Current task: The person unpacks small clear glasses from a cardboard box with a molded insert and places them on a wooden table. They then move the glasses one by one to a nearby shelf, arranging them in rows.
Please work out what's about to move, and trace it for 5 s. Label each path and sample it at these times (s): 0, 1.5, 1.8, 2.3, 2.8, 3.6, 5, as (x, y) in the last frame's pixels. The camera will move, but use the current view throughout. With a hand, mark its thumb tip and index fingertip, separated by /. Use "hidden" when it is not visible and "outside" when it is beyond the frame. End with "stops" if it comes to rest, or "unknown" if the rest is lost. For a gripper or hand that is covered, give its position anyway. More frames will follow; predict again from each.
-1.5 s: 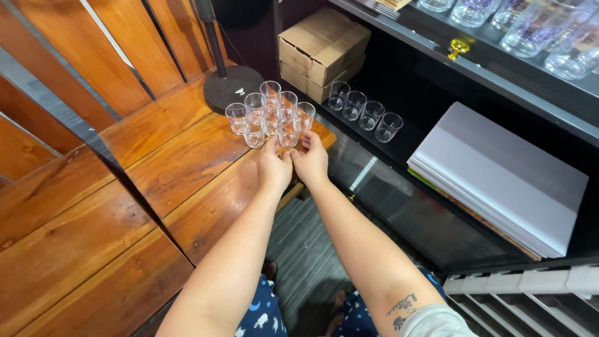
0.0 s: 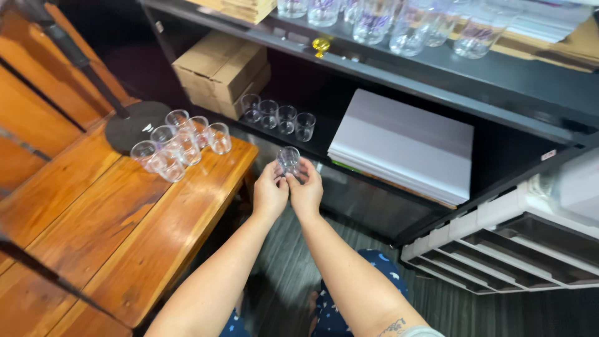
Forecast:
small clear glass: (287, 162) (327, 135) stops
small clear glass: (168, 166) (168, 166) (168, 166) (168, 166) (168, 166) (168, 165) (302, 145)
left hand: (286, 177)/(279, 160) (319, 150)/(317, 137) (318, 150)/(319, 136) (302, 164)/(302, 153) (243, 180)/(242, 168) (165, 178)/(145, 169) (306, 160)/(291, 142)
right hand: (287, 174)/(301, 158) (311, 158)/(325, 143) (310, 155)/(324, 142) (296, 167)/(305, 153) (235, 184)/(240, 167) (178, 185)/(185, 161) (300, 164)/(312, 142)

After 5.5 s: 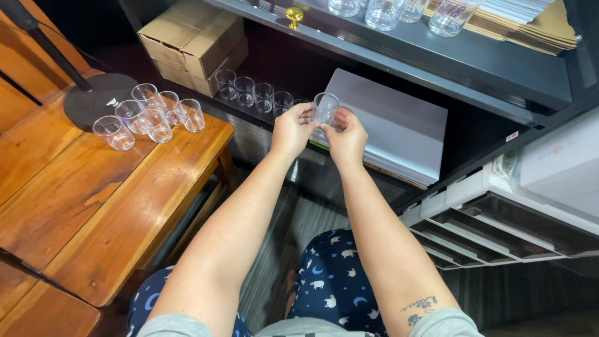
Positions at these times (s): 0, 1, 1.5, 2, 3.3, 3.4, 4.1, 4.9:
small clear glass: (155, 125) (155, 125) (155, 125) (155, 125) (155, 128) (155, 128) (198, 138) (342, 127)
left hand: (320, 125)/(315, 105) (323, 127)/(319, 103) (287, 149)/(283, 130) (185, 151)/(177, 144) (156, 142)/(136, 129) (156, 142)/(137, 129) (197, 156)/(181, 136) (341, 143)/(331, 130)
right hand: (321, 125)/(336, 109) (329, 121)/(344, 106) (300, 144)/(302, 138) (224, 165)/(222, 160) (156, 143)/(159, 121) (156, 144)/(159, 121) (194, 155)/(204, 132) (335, 145)/(354, 126)

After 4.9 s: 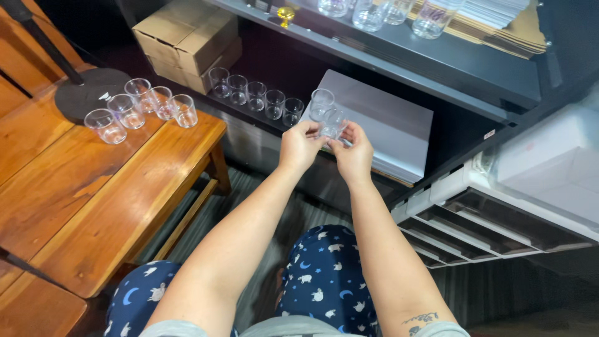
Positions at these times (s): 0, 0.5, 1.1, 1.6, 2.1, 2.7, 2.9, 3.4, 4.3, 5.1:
small clear glass: (332, 124) (344, 113) (343, 111) (342, 108) (334, 114) stops
small clear glass: (106, 126) (106, 126) (106, 126) (106, 126) (106, 126) (106, 126) (106, 126) (95, 125) (104, 137) (205, 136)
left hand: (330, 138)/(321, 125) (344, 128)/(335, 116) (343, 127)/(334, 114) (340, 125)/(331, 114) (281, 155)/(281, 150) (99, 135)/(93, 132) (79, 144)/(58, 134) (91, 146)/(65, 123) (106, 146)/(86, 135) (206, 148)/(193, 133)
right hand: (325, 140)/(344, 122) (338, 125)/(353, 113) (338, 126)/(352, 112) (336, 123)/(351, 109) (320, 136)/(322, 132) (181, 164)/(179, 159) (142, 155)/(141, 145) (93, 147)/(100, 121) (102, 148)/(113, 126) (199, 151)/(212, 129)

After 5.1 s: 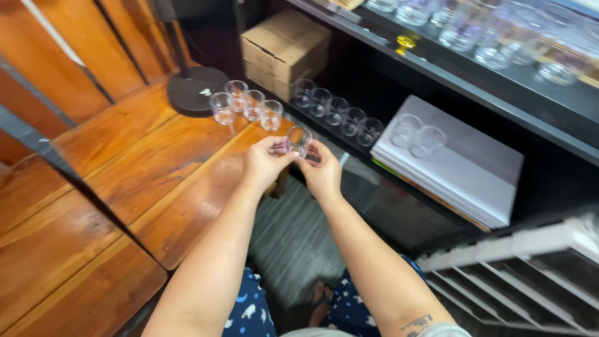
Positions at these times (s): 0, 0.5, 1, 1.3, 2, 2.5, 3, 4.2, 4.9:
small clear glass: (298, 142) (392, 159) (443, 158) (446, 155) (442, 151) (441, 152) (438, 157) stops
left hand: (299, 154)/(288, 138) (395, 174)/(385, 155) (446, 172)/(435, 158) (449, 171)/(440, 157) (444, 166)/(434, 154) (441, 170)/(431, 156) (390, 192)/(390, 180) (259, 126)/(246, 116) (264, 128)/(255, 118)
right hand: (292, 156)/(307, 138) (388, 172)/(405, 161) (439, 171)/(455, 162) (439, 167)/(456, 157) (434, 164)/(451, 155) (440, 170)/(458, 158) (386, 179)/(391, 172) (261, 131)/(277, 111) (264, 130)/(272, 113)

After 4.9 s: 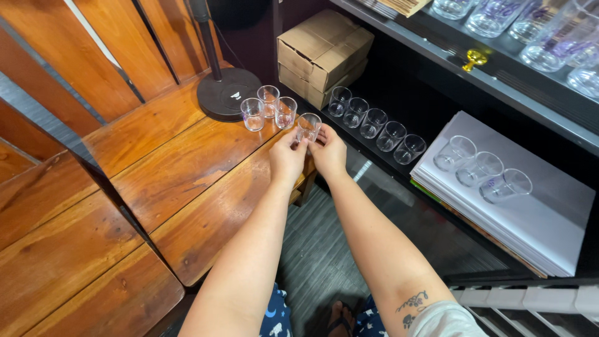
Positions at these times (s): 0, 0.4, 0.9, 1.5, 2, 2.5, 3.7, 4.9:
small clear glass: (307, 129) (339, 149) (426, 203) (548, 230) (550, 220) (545, 214) (527, 216) (527, 216)
left hand: (306, 139)/(297, 127) (337, 162)/(328, 148) (425, 218)/(418, 203) (546, 251)/(533, 226) (542, 247)/(534, 219) (542, 242)/(531, 213) (351, 195)/(352, 185) (242, 135)/(228, 119)
right hand: (305, 140)/(316, 123) (332, 164)/(346, 145) (415, 219)/(436, 201) (530, 242)/(561, 234) (530, 231)/(558, 224) (524, 224)/(552, 218) (355, 198)/(358, 187) (234, 144)/(259, 118)

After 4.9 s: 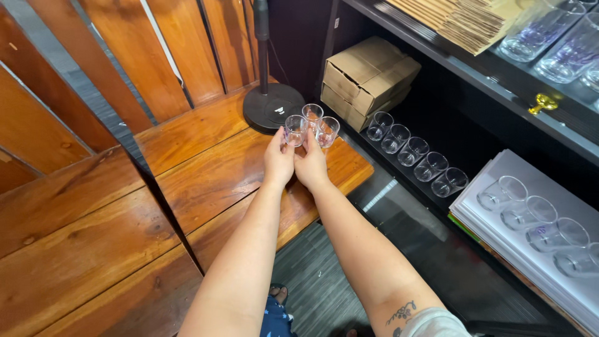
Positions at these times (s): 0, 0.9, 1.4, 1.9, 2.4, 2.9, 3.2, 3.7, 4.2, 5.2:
small clear glass: (296, 130) (330, 161) (416, 220) (548, 269) outside outside outside (598, 279) stops
left hand: (293, 142)/(281, 126) (328, 173)/(321, 156) (415, 236)/(414, 213) (553, 293)/(546, 269) outside outside outside (597, 314)/(597, 290) (474, 283)/(480, 270) (343, 203)/(345, 197)
right hand: (287, 150)/(312, 129) (326, 174)/(343, 157) (412, 234)/(435, 219) (538, 284)/(576, 282) (596, 297)/outside (594, 294)/outside (593, 290)/outside outside (477, 273)/(483, 269) (348, 212)/(347, 197)

